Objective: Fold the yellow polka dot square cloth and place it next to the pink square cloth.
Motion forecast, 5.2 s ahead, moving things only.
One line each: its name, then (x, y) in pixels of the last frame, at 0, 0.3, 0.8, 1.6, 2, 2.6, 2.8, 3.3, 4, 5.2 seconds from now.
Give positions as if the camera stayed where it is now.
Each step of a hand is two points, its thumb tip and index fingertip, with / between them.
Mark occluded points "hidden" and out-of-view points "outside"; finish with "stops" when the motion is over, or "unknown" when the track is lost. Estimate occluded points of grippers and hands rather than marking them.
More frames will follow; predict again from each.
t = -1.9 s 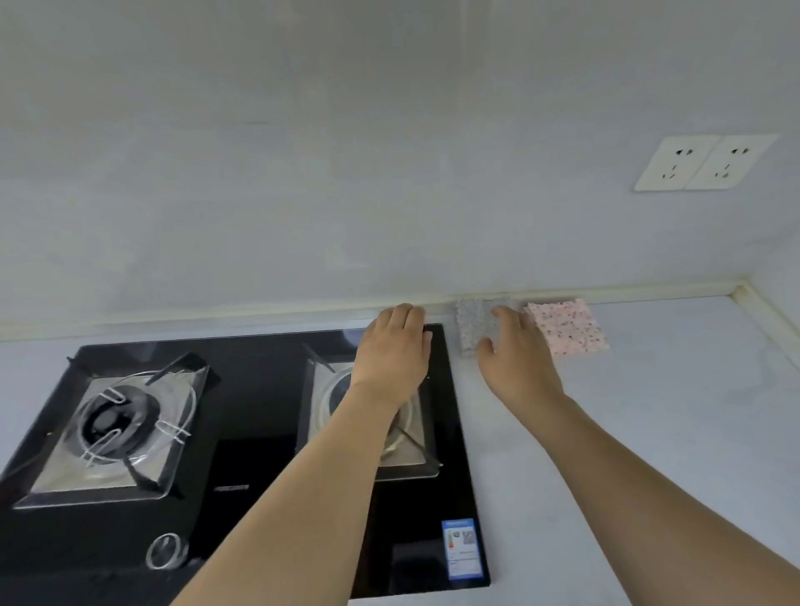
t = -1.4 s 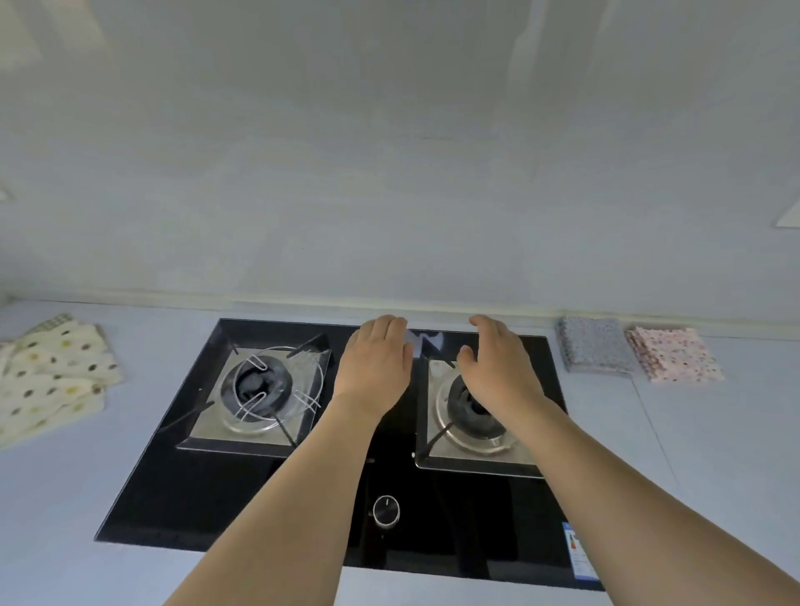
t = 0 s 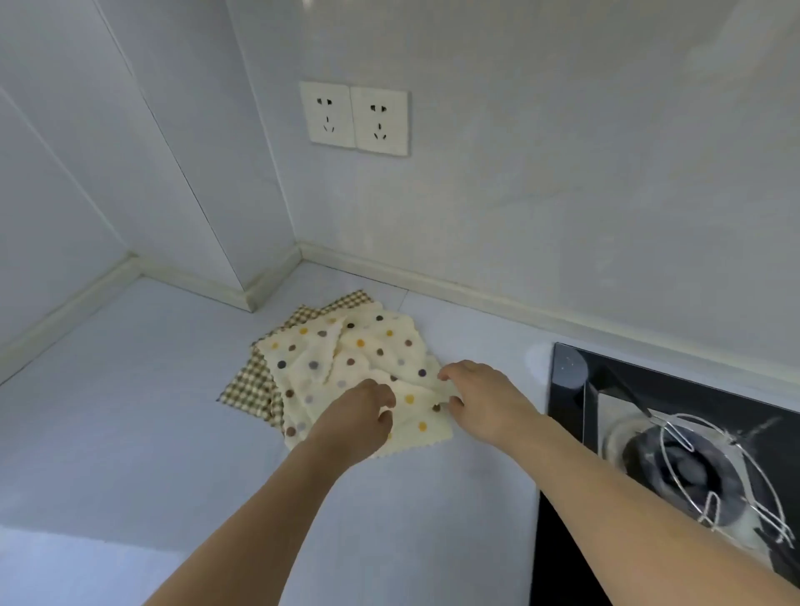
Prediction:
yellow polka dot cloth: (381, 369) (377, 370) (393, 391) (354, 588) (397, 580) outside (397, 603) (388, 576) (389, 602) outside
left hand: (388, 405)/(395, 396) (393, 415)/(393, 399) (345, 395)/(351, 405) (263, 532)/(273, 581) (325, 525)/(334, 522) outside outside (332, 567)/(359, 572) (346, 593)/(353, 591) outside
right hand: (454, 395)/(440, 370) (439, 400)/(432, 386) (452, 389)/(445, 391) outside/(499, 600) (525, 545)/(499, 513) outside/(476, 597) outside/(474, 601) outside outside outside

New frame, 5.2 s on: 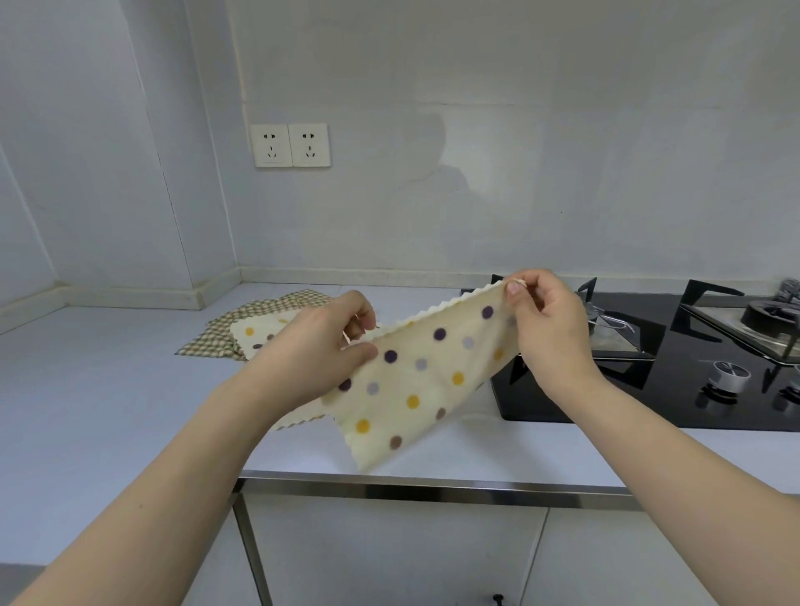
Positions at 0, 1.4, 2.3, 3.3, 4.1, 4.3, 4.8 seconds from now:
yellow polka dot cloth: (419, 372) (390, 401) (408, 393) (396, 405) (383, 404) (388, 408) (404, 409)
left hand: (374, 340)/(370, 334) (350, 379)/(355, 367) (410, 407)/(424, 386) (386, 406)/(375, 375) (305, 393)/(349, 398) (302, 413)/(353, 405) (372, 381)/(361, 392)
right hand: (515, 280)/(503, 284) (430, 333)/(426, 338) (425, 339)/(439, 341) (425, 381)/(434, 357) (334, 497)/(366, 462) (362, 488)/(383, 474) (450, 390)/(455, 414)

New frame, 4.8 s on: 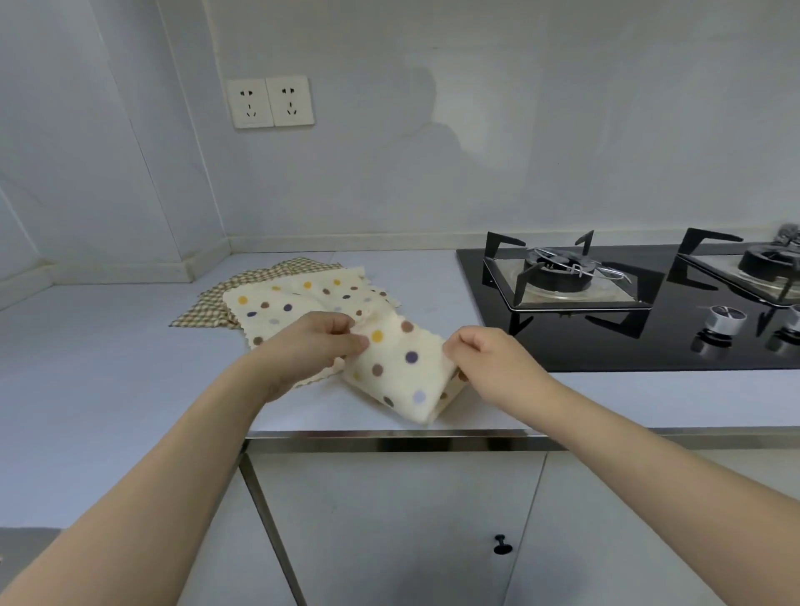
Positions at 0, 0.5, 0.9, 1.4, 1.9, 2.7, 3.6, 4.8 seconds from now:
yellow polka dot cloth: (402, 365) (419, 372) (418, 374) (419, 355) (415, 357) (419, 373) (459, 265) (778, 169)
left hand: (368, 339)/(359, 351) (398, 332)/(384, 350) (408, 337)/(388, 343) (442, 389)/(425, 384) (440, 395)/(421, 398) (418, 381)/(388, 358) (441, 216)/(448, 237) (797, 81)/outside
right hand: (447, 344)/(453, 368) (476, 343)/(475, 349) (479, 346)/(449, 329) (454, 346)/(436, 347) (459, 349)/(438, 344) (444, 361)/(463, 354) (511, 216)/(493, 237) outside

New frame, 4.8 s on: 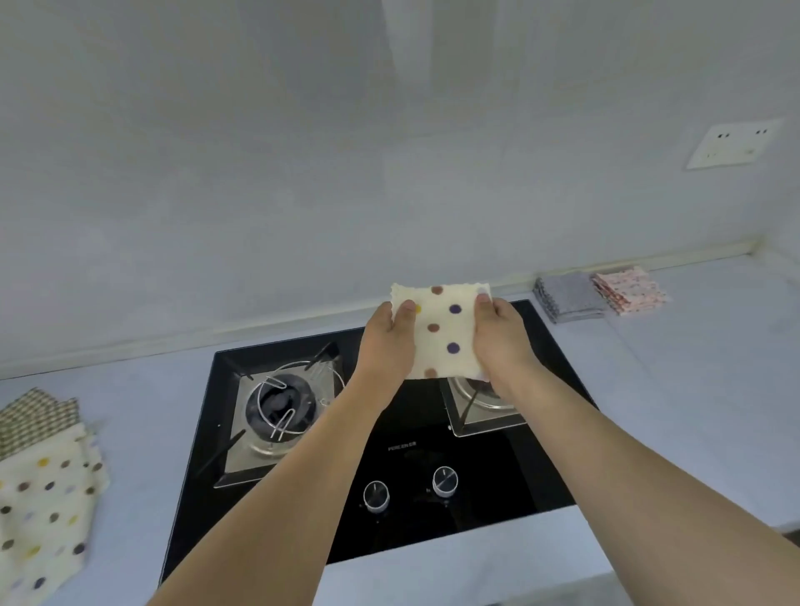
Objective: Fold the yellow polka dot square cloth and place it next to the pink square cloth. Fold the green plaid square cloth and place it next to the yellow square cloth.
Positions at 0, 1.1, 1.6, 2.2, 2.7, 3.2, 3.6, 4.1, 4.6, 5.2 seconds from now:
yellow polka dot cloth: (441, 331) (678, 300) (677, 285) (668, 277) (677, 282) (677, 282) (677, 282) hidden hidden hidden
yellow polka dot cloth: (44, 512) (44, 512) (44, 512) (44, 512) (44, 512) (44, 512) (44, 512) (44, 512) (44, 512) (24, 504)
left hand: (405, 298)/(417, 311) (674, 269)/(674, 270) (668, 266)/(677, 259) (644, 257)/(637, 258) (579, 272)/(567, 261) (468, 292)/(454, 272) (293, 327)/(287, 306) (114, 403)/(120, 381) outside/(7, 551) (13, 571)/(11, 573)
right hand: (484, 288)/(466, 306) (734, 280)/(718, 283) (728, 263)/(709, 263) (703, 266)/(697, 252) (645, 280)/(642, 263) (528, 292)/(525, 262) (370, 330)/(367, 297) (195, 380)/(195, 348) (50, 516)/(55, 483) (53, 568)/(63, 558)

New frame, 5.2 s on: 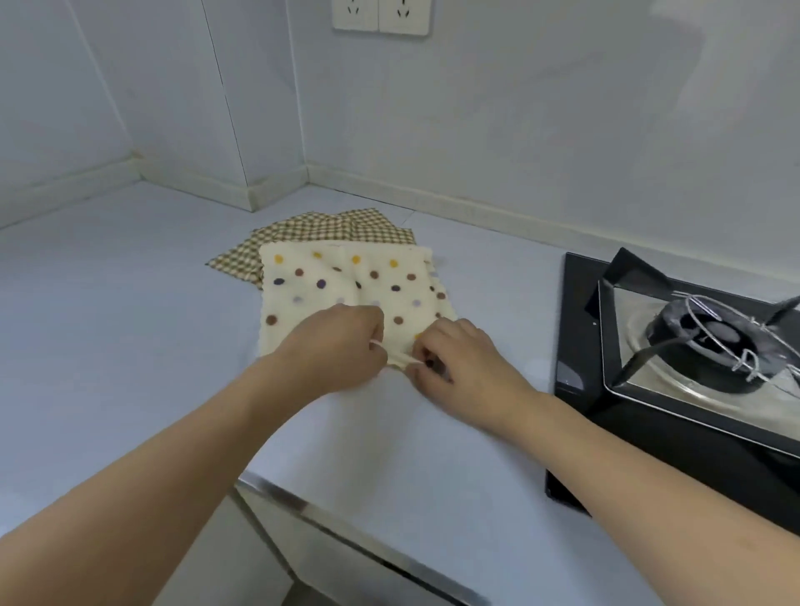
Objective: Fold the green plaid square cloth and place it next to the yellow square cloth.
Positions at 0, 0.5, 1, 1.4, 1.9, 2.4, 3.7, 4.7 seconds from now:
yellow polka dot cloth: (352, 296) (398, 386) (398, 406) (400, 376) (419, 410) (409, 397) (413, 378) (417, 376)
left hand: (374, 341)/(372, 342) (373, 309)/(391, 281) (387, 255)/(378, 257) (339, 281)/(343, 284) (317, 414)/(333, 421) (321, 405)/(323, 405) (325, 350)/(328, 355) (309, 312)/(299, 328)
right hand: (411, 365)/(419, 361) (546, 325)/(522, 311) (549, 292)/(534, 311) (531, 342)/(503, 332) (519, 422)/(505, 417) (466, 456)/(477, 437) (522, 398)/(516, 388) (585, 369)/(565, 390)

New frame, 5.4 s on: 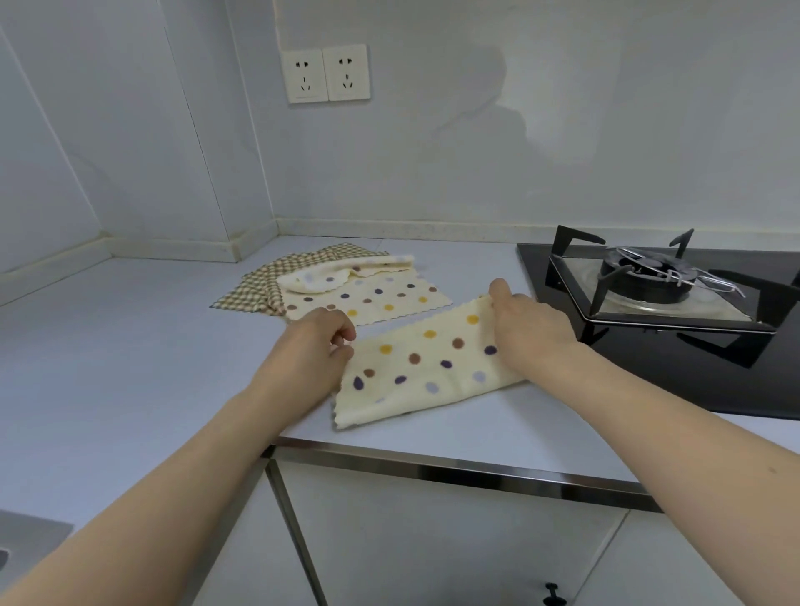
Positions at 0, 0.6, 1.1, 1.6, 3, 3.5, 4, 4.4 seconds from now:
yellow polka dot cloth: (425, 362) (439, 369) (430, 372) (412, 380) (431, 368) (449, 364) (439, 366) (466, 365)
left hand: (346, 342)/(355, 336) (417, 384)/(417, 364) (431, 412)/(397, 349) (355, 362)/(345, 371) (384, 347)/(380, 365) (407, 330)/(401, 343) (386, 335)/(385, 346) (490, 393)/(459, 364)
right hand: (507, 332)/(501, 295) (509, 330)/(508, 301) (441, 356)/(451, 325) (445, 352)/(445, 322) (467, 333)/(470, 349) (494, 336)/(498, 348) (486, 339)/(498, 349) (492, 342)/(506, 351)

